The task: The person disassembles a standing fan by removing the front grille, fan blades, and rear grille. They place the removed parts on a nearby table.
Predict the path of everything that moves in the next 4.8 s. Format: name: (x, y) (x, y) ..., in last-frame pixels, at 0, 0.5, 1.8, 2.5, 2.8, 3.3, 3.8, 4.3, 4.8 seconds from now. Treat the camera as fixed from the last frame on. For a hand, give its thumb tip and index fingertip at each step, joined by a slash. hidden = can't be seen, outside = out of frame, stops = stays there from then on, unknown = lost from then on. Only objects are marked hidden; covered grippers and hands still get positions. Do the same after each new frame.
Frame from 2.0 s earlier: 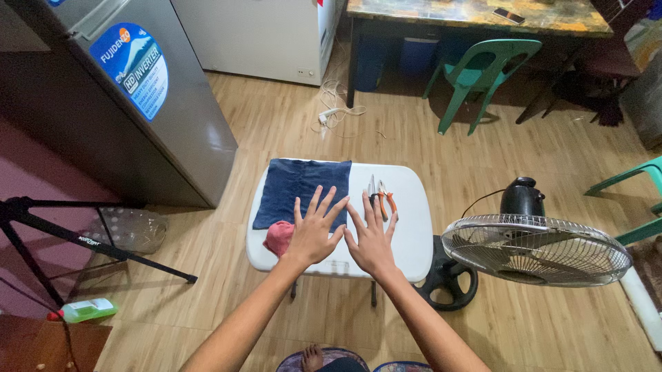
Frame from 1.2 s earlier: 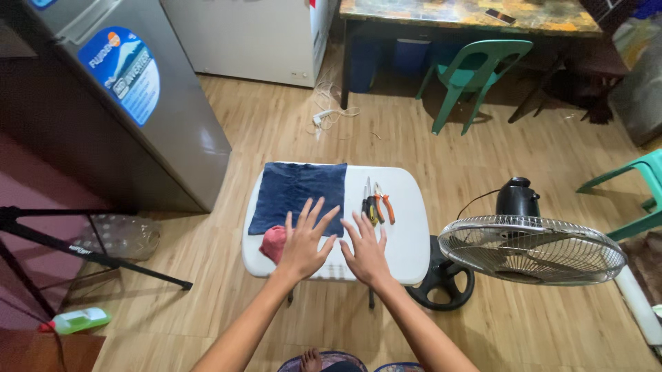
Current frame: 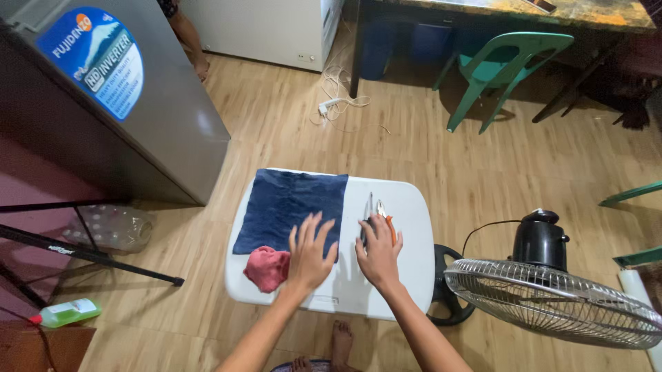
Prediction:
black-handled screwdriver: (361, 229) (361, 229) (351, 244) (390, 233) (447, 270) (540, 317) (560, 321) (560, 315) (562, 315)
left hand: (335, 246)/(331, 222) (354, 241)/(353, 234) (358, 252)/(345, 249) (385, 240)/(388, 229) (443, 271)/(461, 249) (548, 325)/(538, 308) (552, 325)/(549, 311) (548, 322)/(547, 303) (555, 318)/(547, 304)
right hand: (357, 241)/(360, 222) (371, 244)/(379, 219) (369, 258)/(380, 231) (410, 246)/(421, 219) (460, 276)/(475, 247) (596, 331)/(616, 307) (589, 327)/(595, 302) stops

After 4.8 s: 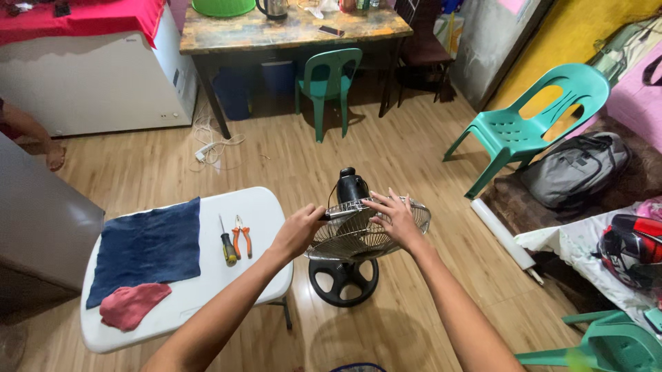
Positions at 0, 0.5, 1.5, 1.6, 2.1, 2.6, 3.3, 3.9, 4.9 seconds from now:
left hand: (326, 221)/(321, 214) (331, 218)/(324, 218) (328, 215)/(327, 221) (328, 210)/(329, 224) (326, 210)/(327, 224) (330, 213)/(331, 224) (326, 210)/(326, 222) stops

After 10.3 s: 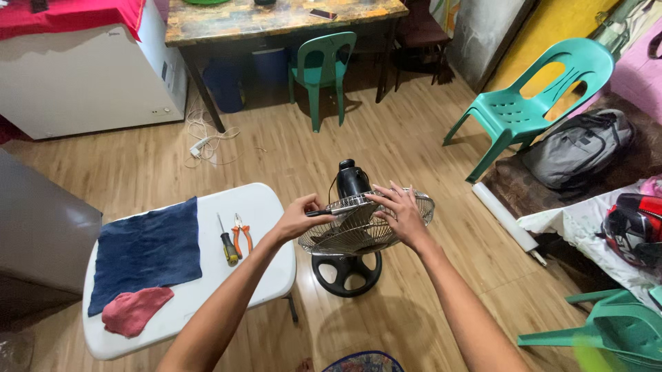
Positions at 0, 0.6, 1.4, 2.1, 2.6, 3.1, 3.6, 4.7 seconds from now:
black-handled screwdriver: (324, 212) (325, 212) (322, 213) (325, 211) (328, 211) (328, 213) (327, 213) (219, 262)
left hand: (329, 217)/(320, 212) (324, 216)/(318, 215) (324, 215)/(323, 216) (326, 213)/(321, 213) (331, 218)/(323, 213) (327, 216)/(324, 216) (330, 215)/(326, 220) (222, 272)/(212, 269)
right hand: (374, 213)/(368, 195) (375, 214)/(369, 196) (373, 214)/(367, 196) (374, 214)/(367, 195) (381, 206)/(415, 197) (381, 207)/(398, 203) (378, 208)/(396, 205) (373, 209)/(392, 207)

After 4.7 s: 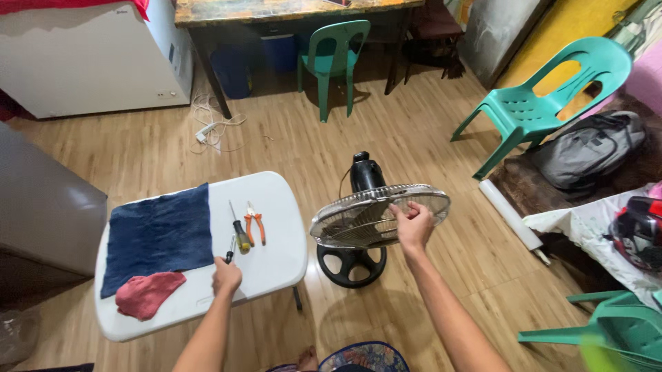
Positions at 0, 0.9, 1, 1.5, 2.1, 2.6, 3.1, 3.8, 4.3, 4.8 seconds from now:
round wire front grille: (380, 221) (378, 221) (381, 222) (390, 225) (394, 224) (395, 223) (396, 224) (394, 224) (396, 220) (397, 227)
left hand: (233, 265)/(223, 262) (283, 216)/(281, 203) (327, 205)/(330, 193) (379, 204)/(379, 199) (380, 200)/(379, 191) (378, 215)/(373, 210) (384, 209)/(373, 206) (389, 212)/(375, 209) (391, 211)/(377, 210) (393, 217)/(380, 214)
right hand: (392, 207)/(411, 206) (395, 207)/(413, 205) (394, 207)/(412, 207) (390, 210)/(410, 211) (398, 210)/(407, 211) (404, 211)/(408, 210) (422, 208)/(431, 203) (425, 202)/(430, 199) (429, 197)/(438, 182) (443, 211)/(445, 212)

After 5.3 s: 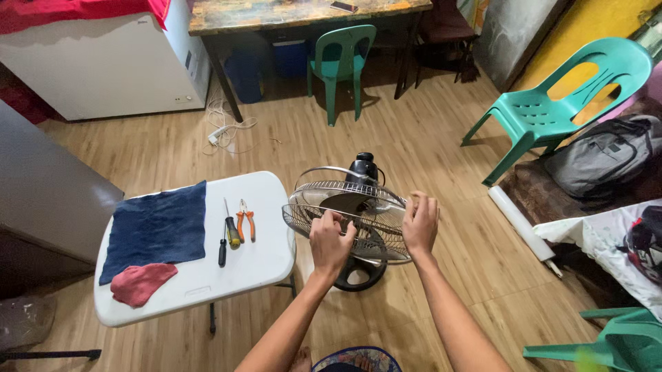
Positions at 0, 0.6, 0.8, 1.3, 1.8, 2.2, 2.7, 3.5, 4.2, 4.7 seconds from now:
round wire front grille: (349, 234) (349, 246) (348, 258) (325, 270) (267, 282) (243, 289) (258, 305) (177, 306) (105, 249) (142, 223)
thin metal rim ring: (354, 192) (346, 202) (349, 223) (341, 232) (284, 259) (266, 279) (261, 303) (215, 228) (143, 191) (135, 175)
left hand: (351, 223)/(339, 221) (350, 243)/(339, 239) (346, 248)/(335, 243) (318, 259)/(307, 254) (262, 265)/(248, 257) (194, 289)/(186, 281) (188, 317)/(238, 310) outside/(138, 349) (77, 312)/(88, 282) (121, 270)/(130, 258)
right hand: (408, 198)/(413, 196) (391, 211)/(394, 202) (375, 221)/(378, 214) (356, 233)/(357, 214) (287, 298)/(304, 288) (250, 326)/(266, 311) (237, 369)/(250, 353) (238, 236)/(237, 228) (143, 190)/(152, 183) (143, 179)/(143, 172)

